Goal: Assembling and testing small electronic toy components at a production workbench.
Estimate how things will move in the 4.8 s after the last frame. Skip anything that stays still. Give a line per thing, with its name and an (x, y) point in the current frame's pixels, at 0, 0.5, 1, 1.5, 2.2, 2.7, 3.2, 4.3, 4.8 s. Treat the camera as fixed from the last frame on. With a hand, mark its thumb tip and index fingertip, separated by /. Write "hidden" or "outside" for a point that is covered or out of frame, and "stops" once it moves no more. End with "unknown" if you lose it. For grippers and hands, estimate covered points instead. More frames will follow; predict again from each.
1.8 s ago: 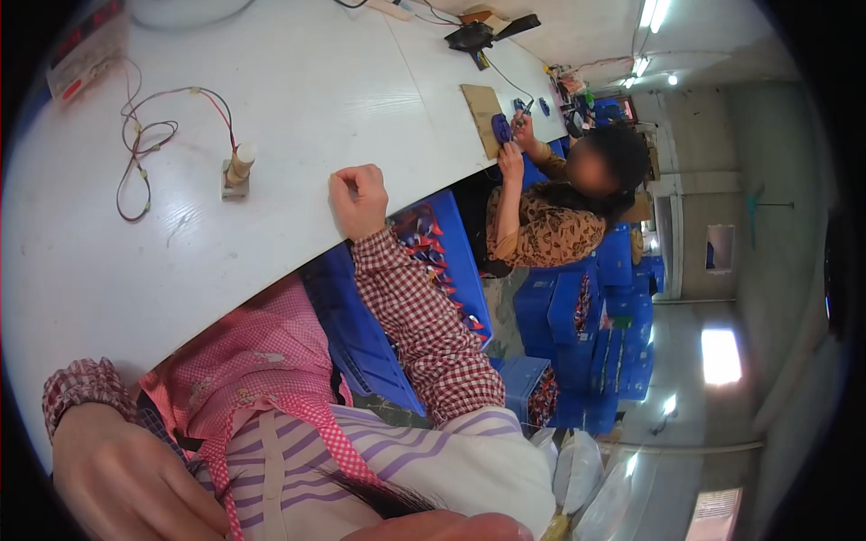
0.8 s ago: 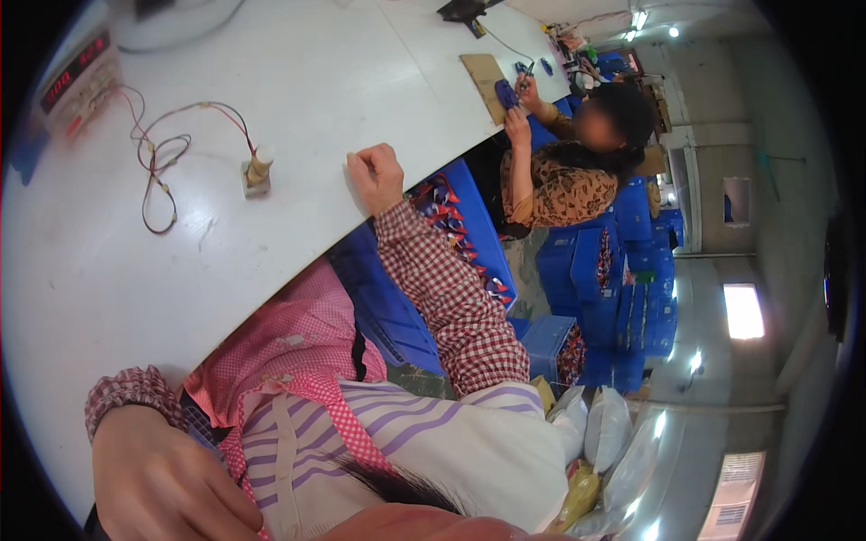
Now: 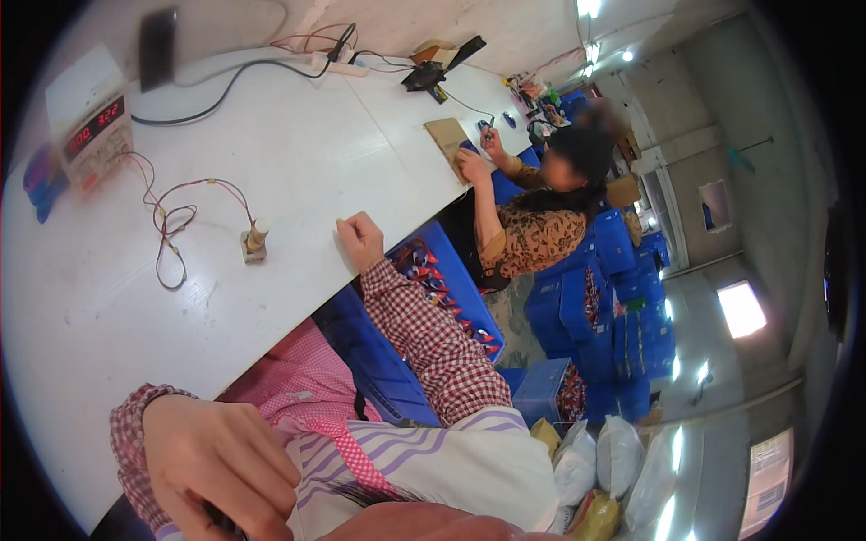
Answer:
left hand: outside/(275, 536) (336, 332)/(344, 345) (324, 328)/(332, 336) (331, 333)/(334, 333) (327, 370)/(315, 357) (332, 379)/(323, 365) (337, 401)/(336, 380) stops
right hand: (340, 223)/(347, 231) (340, 228)/(348, 237) (335, 228)/(341, 234) (330, 223)/(336, 229) (328, 226)/(336, 232) (323, 226)/(331, 233) stops

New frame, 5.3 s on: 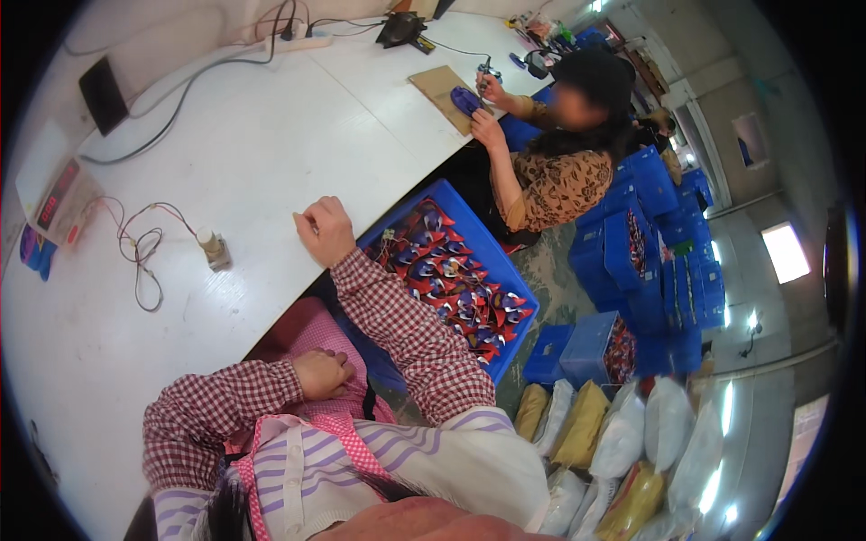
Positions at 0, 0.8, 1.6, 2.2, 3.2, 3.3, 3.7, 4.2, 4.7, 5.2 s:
left hand: (346, 395)/(350, 374) (344, 386)/(345, 367) (347, 385)/(346, 364) (349, 384)/(345, 364) (350, 379)/(347, 362) stops

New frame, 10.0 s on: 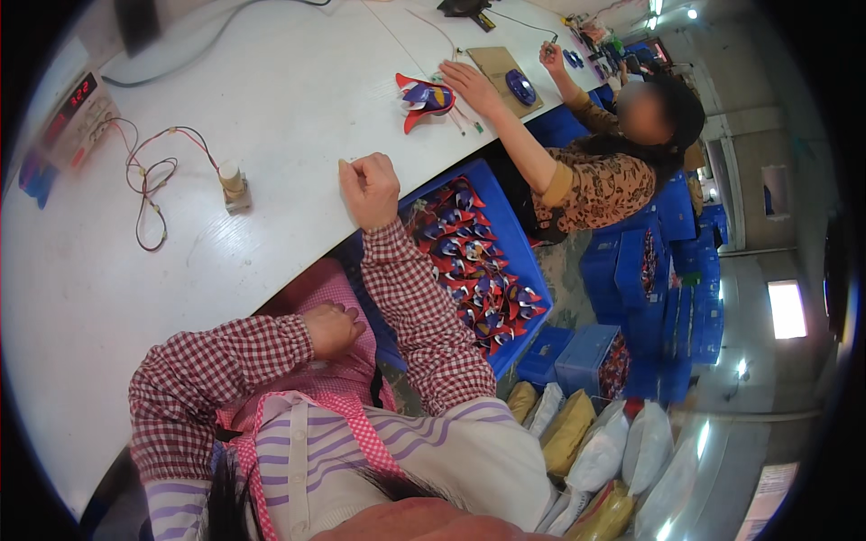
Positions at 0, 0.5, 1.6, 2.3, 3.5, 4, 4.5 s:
left hand: (346, 350)/(351, 329) (346, 349)/(352, 329) (347, 352)/(351, 330) (347, 355)/(351, 330) (355, 349)/(352, 344) (354, 371)/(362, 362) (348, 384)/(357, 374)

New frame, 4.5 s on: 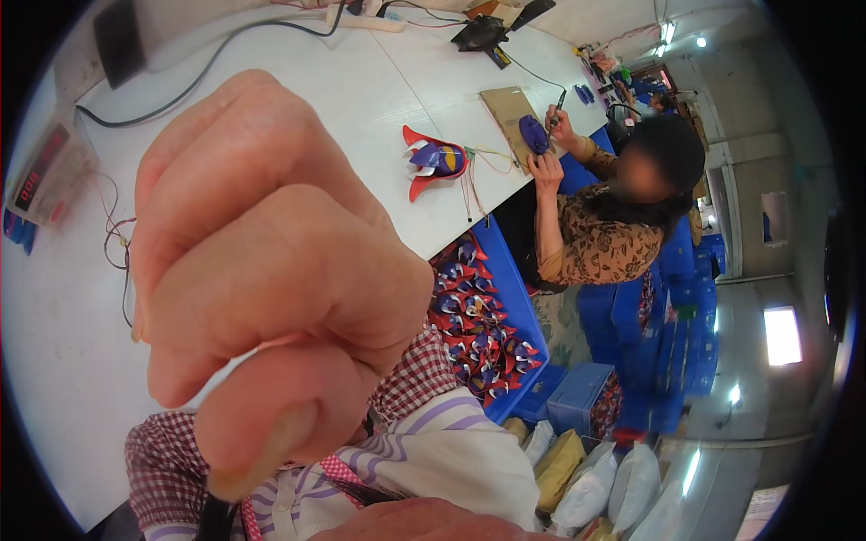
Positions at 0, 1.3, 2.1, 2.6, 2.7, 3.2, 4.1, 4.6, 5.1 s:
left hand: (343, 441)/(352, 430) (354, 442)/(359, 432) (358, 443)/(365, 430) (351, 442)/(359, 429) (350, 440)/(358, 428) (345, 441)/(355, 429) (338, 448)/(351, 428) (351, 438)/(360, 427) (366, 425)/(368, 414)
right hand: (142, 419)/(181, 353) (99, 387)/(129, 338) (103, 394)/(127, 354) (104, 395)/(128, 361) (106, 400)/(129, 366) (105, 406)/(122, 370) (108, 414)/(123, 376) (112, 445)/(152, 386) (137, 327)/(133, 247)

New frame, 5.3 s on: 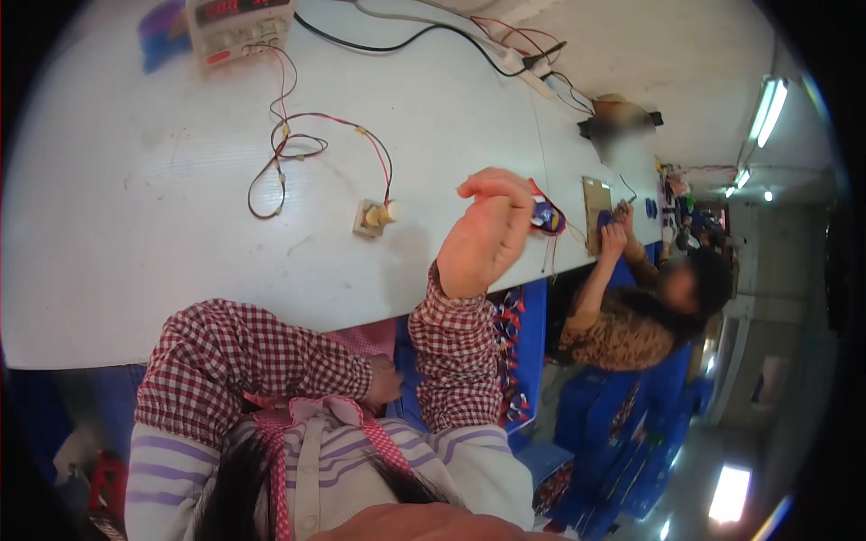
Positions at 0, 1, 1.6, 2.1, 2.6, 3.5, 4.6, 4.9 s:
left hand: (380, 399)/(385, 390) (449, 450)/(464, 443) (472, 467)/(527, 474) (469, 501)/(518, 507) (462, 510)/(508, 508) (480, 528)/(520, 516) outside/(546, 525) (504, 526)/(538, 492)
right hand: (490, 200)/(483, 183) (449, 229)/(450, 233) (463, 237)/(462, 240) (463, 237)/(463, 240) (467, 239)/(466, 242) (464, 240)/(463, 242) (459, 239)/(459, 242) (457, 239)/(458, 242)

